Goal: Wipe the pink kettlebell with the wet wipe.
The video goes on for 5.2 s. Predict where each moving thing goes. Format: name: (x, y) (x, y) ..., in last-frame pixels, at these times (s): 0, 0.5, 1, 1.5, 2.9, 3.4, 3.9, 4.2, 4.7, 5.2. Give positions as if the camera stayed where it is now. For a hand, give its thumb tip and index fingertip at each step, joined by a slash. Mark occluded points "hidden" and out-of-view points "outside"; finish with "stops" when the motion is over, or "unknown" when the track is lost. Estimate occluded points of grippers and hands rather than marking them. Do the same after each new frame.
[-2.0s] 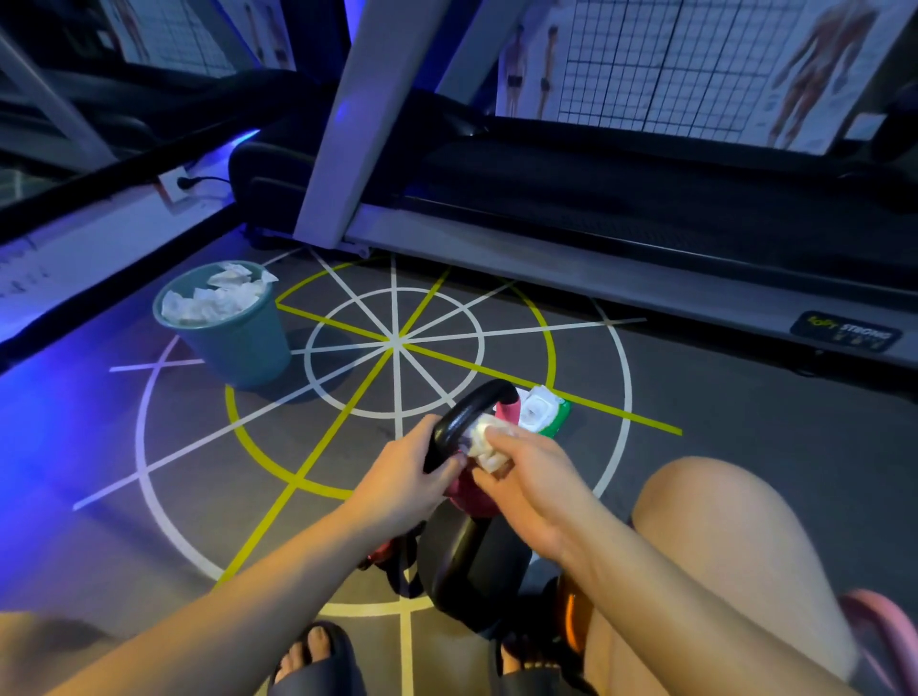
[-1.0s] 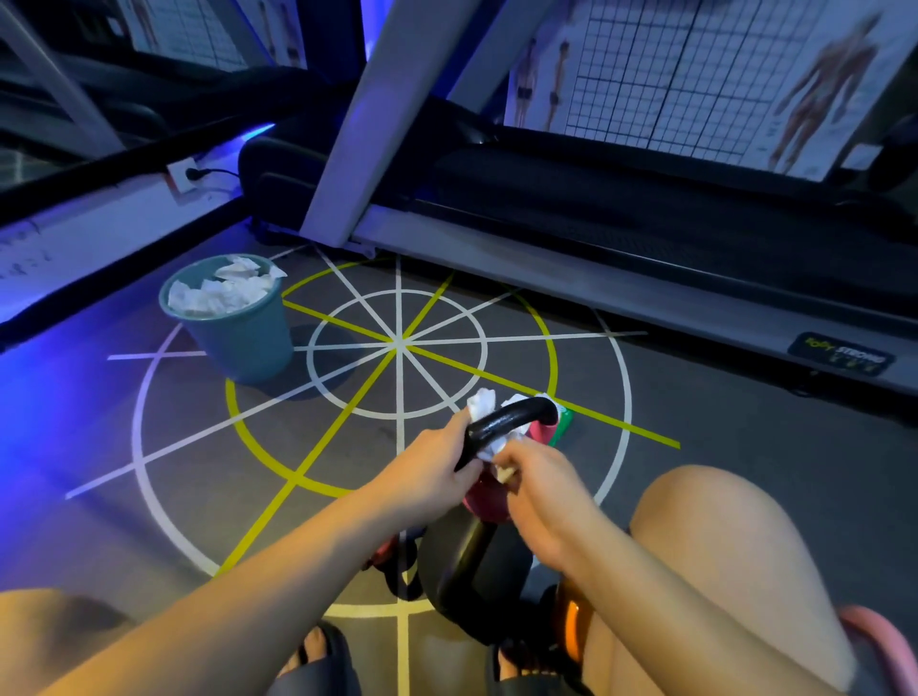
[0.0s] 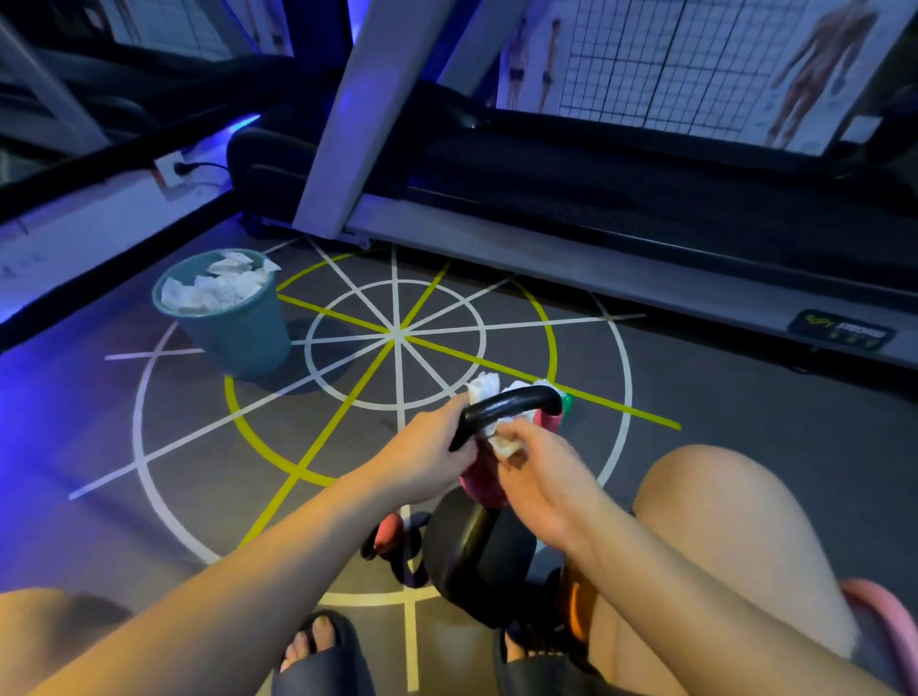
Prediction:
white wet wipe: (501, 428) (527, 433) (530, 420) (532, 421) (535, 418) (510, 416) (539, 428) (525, 413) (496, 432) (603, 394)
left hand: (478, 437)/(488, 413) (458, 430)/(466, 399) (475, 425)/(484, 397) (477, 423)/(486, 396) (483, 419)/(485, 403) (470, 421)/(474, 402) (481, 434)/(491, 406) (479, 454)/(503, 379) (472, 458)/(501, 365) (464, 458)/(495, 387)
right hand: (493, 432)/(489, 418) (548, 426)/(529, 425) (558, 442)/(548, 422) (557, 464)/(548, 449) (566, 453)/(524, 438) (527, 437)/(517, 421) (524, 426)/(518, 429) (530, 413)/(513, 395) (486, 460)/(479, 483) (646, 398)/(618, 396)

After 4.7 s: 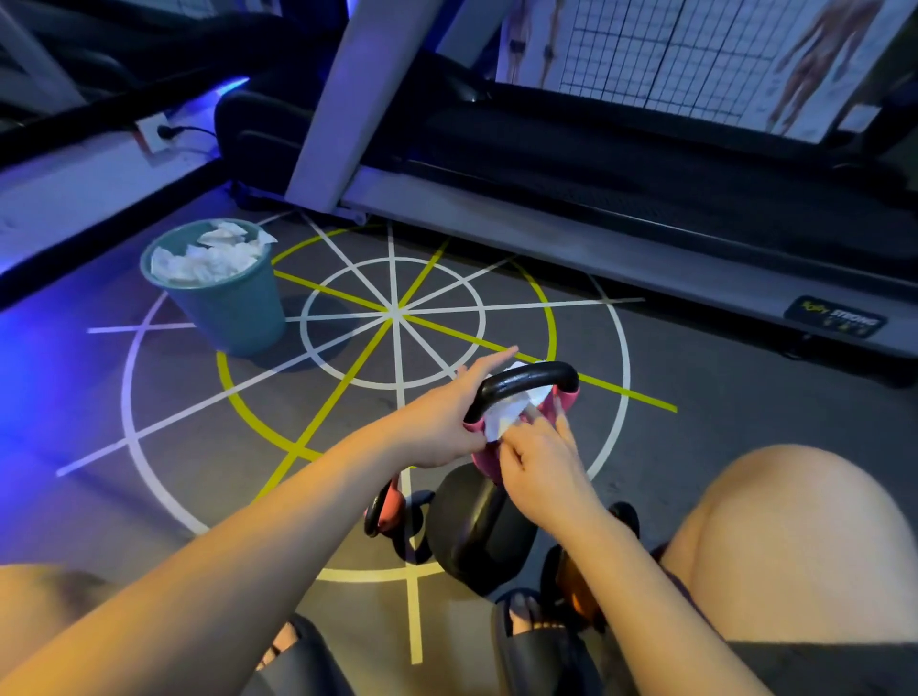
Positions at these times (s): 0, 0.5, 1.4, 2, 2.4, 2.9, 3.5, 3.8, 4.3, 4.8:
white wet wipe: (512, 409) (620, 373) (603, 390) (565, 371) (583, 354) (536, 376) (568, 390) (566, 395) (548, 396) (549, 396)
left hand: (489, 435)/(521, 341) (481, 435)/(513, 364) (477, 434)/(494, 362) (478, 428)/(511, 363) (479, 429)/(514, 363) (475, 424)/(509, 360) (481, 425)/(513, 362) (478, 427)/(504, 365) (470, 429)/(494, 365) (480, 426)/(512, 361)
right hand: (502, 437)/(495, 460) (664, 377)/(635, 376) (643, 350)/(616, 361) (577, 321)/(566, 352) (625, 296)/(619, 295) (551, 396)/(526, 368) (559, 406)/(557, 392) (541, 424)/(566, 420) (552, 403)/(550, 403) (521, 388)/(521, 391)

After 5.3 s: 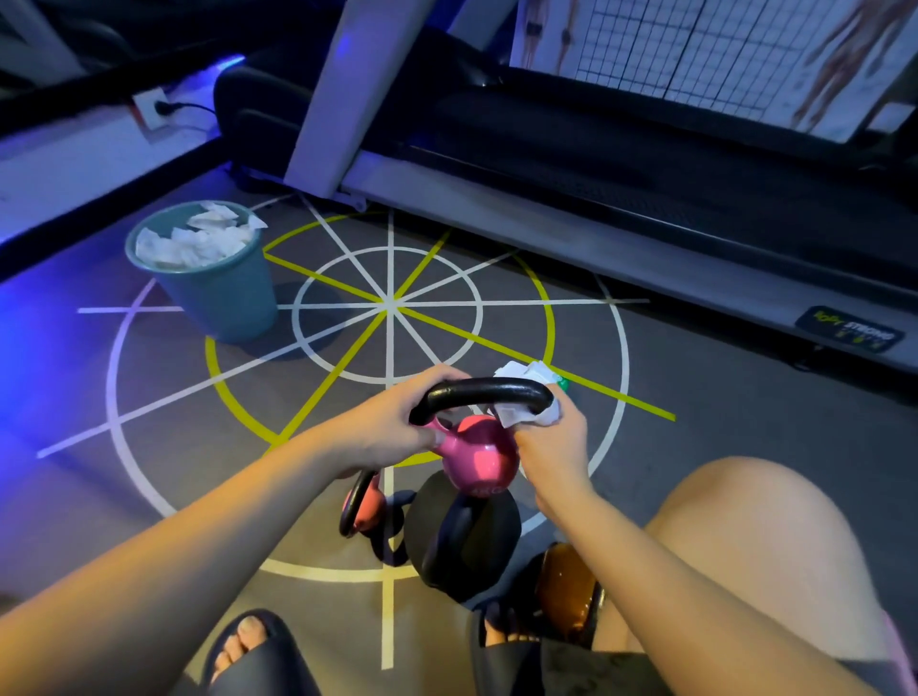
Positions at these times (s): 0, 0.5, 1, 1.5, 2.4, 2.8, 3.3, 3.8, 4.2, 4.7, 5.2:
white wet wipe: (528, 410) (529, 420) (524, 420) (538, 421) (534, 424) (533, 424) (529, 401) (532, 423) (529, 407) (533, 454) (545, 462)
left hand: (447, 438)/(474, 387) (441, 439)/(472, 385) (439, 442)/(469, 383) (450, 442)/(485, 384) (431, 441)/(448, 415) (435, 442)/(450, 414) (433, 435)/(450, 412) (441, 437)/(455, 412) (442, 435)/(452, 406) (444, 430)/(462, 404) (443, 428)/(464, 401)
right hand: (499, 404)/(510, 392) (490, 427)/(515, 429) (534, 396)/(509, 426) (505, 432)/(509, 417) (487, 434)/(491, 412) (487, 427)/(492, 415) (491, 414)/(520, 358) (491, 413)/(509, 385) (474, 436)/(502, 382) (547, 392)/(530, 381) (561, 386)/(548, 404)

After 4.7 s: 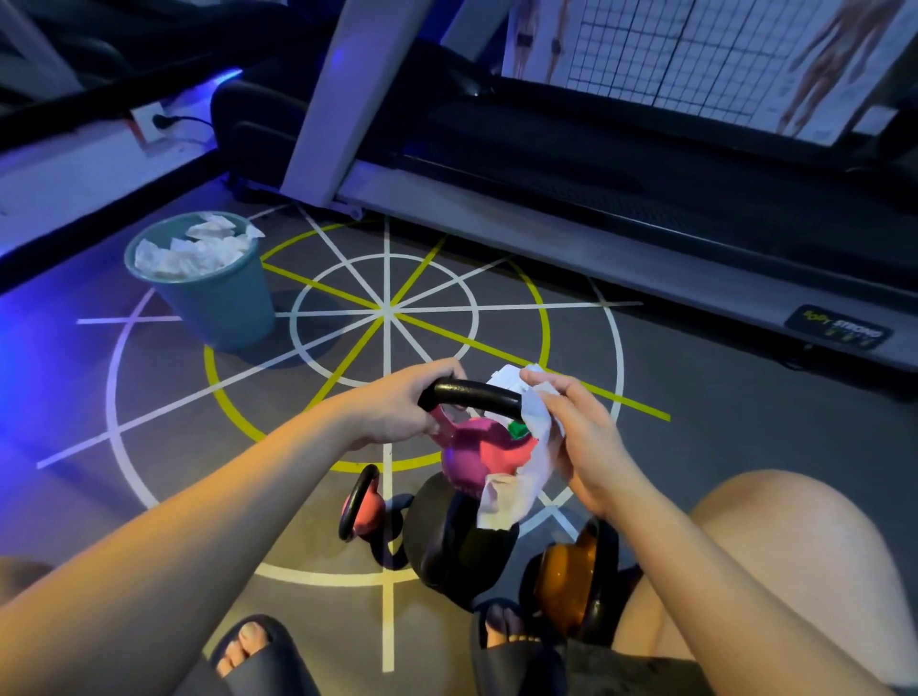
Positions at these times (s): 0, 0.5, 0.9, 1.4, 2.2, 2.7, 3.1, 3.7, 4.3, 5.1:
white wet wipe: (526, 452) (538, 459) (535, 467) (598, 383) (566, 424) (531, 428) (545, 414) (553, 411) (506, 393) (513, 391)
left hand: (440, 430)/(457, 404) (439, 428)/(458, 401) (437, 428)/(459, 403) (435, 432)/(455, 401) (435, 428)/(455, 399) (435, 428)/(456, 400) (440, 435)/(460, 401) (447, 422)/(465, 397) (453, 423)/(461, 396) (443, 422)/(445, 357)
right hand: (539, 391)/(523, 381) (552, 384)/(540, 402) (560, 454)/(520, 392) (631, 370)/(623, 374) (596, 408)/(573, 440) (522, 439)/(551, 411) (506, 424)/(505, 407) (517, 412)/(524, 415) (508, 397)/(515, 396) (501, 407)/(505, 397)

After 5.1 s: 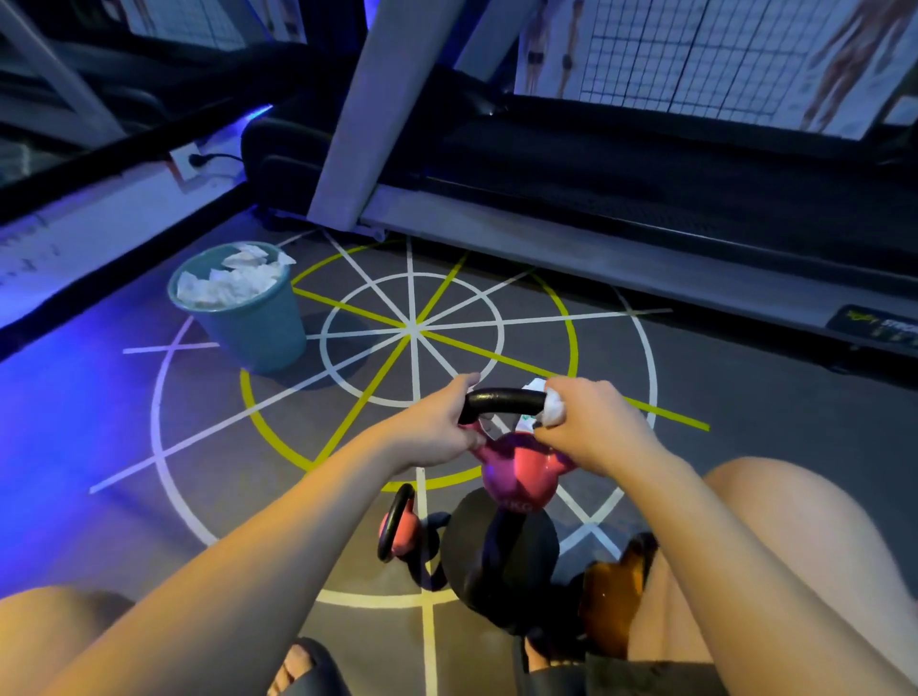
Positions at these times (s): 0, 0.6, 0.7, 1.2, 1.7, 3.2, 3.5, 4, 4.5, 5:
pink kettlebell with black handle: (518, 458) (522, 459) (521, 460) (523, 464) (528, 466) stops
white wet wipe: (552, 408) (550, 410) (559, 415) (515, 408) (529, 411) (512, 434) (485, 431) (483, 439) (490, 452) (479, 440)
left hand: (482, 441)/(480, 375) (490, 445)/(486, 372) (491, 442)/(489, 366) (496, 446)/(493, 355) (512, 476)/(521, 368) (542, 444)/(547, 348) (522, 438)/(511, 421) (523, 439)/(473, 410) (528, 439)/(512, 432) (507, 440)/(492, 415)
right hand: (541, 425)/(545, 414) (531, 424)/(544, 409) (550, 434)/(557, 417) (489, 449)/(486, 344) (582, 443)/(574, 447) (588, 439)/(553, 423) (584, 436)/(550, 422) (583, 431)/(554, 420) (592, 436)/(561, 427) (577, 436)/(550, 425)

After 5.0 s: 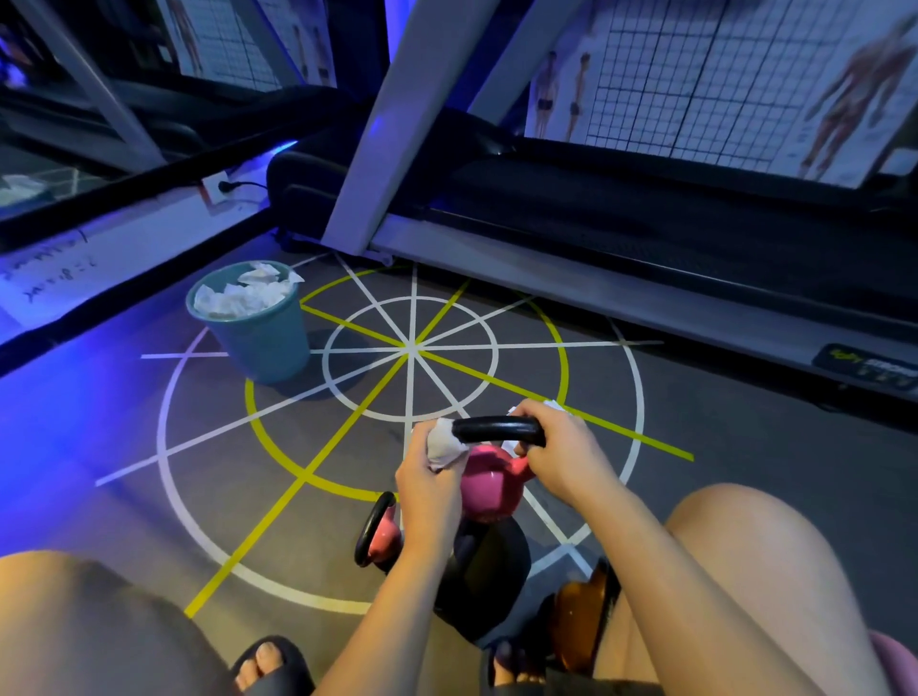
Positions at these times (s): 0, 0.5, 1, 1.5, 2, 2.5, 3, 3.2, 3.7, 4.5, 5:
pink kettlebell with black handle: (491, 471) (487, 470) (486, 468) (488, 469) (479, 469) (471, 477) (462, 484) (444, 477) (319, 473) (340, 466) (328, 465)
white wet wipe: (445, 443) (435, 442) (445, 459) (465, 419) (473, 416) (461, 422) (518, 429) (529, 442) (385, 440) (403, 424) (430, 458)
left hand: (471, 445)/(457, 421) (466, 435)/(451, 437) (481, 440)/(480, 449) (454, 430)/(455, 401) (465, 442)/(461, 410) (483, 460)/(469, 402) (438, 392)/(471, 446) (421, 394)/(449, 438) (309, 413)/(317, 450) (343, 436)/(336, 451) (390, 508)/(375, 516)
right hand: (535, 444)/(509, 432) (530, 434)/(506, 427) (528, 432)/(504, 424) (528, 436)/(504, 417) (506, 432)/(475, 380) (461, 435)/(466, 410) (536, 446)/(538, 461) (542, 419)/(536, 430) (396, 413)/(400, 411) (411, 415)/(411, 419) (438, 434)/(441, 439)

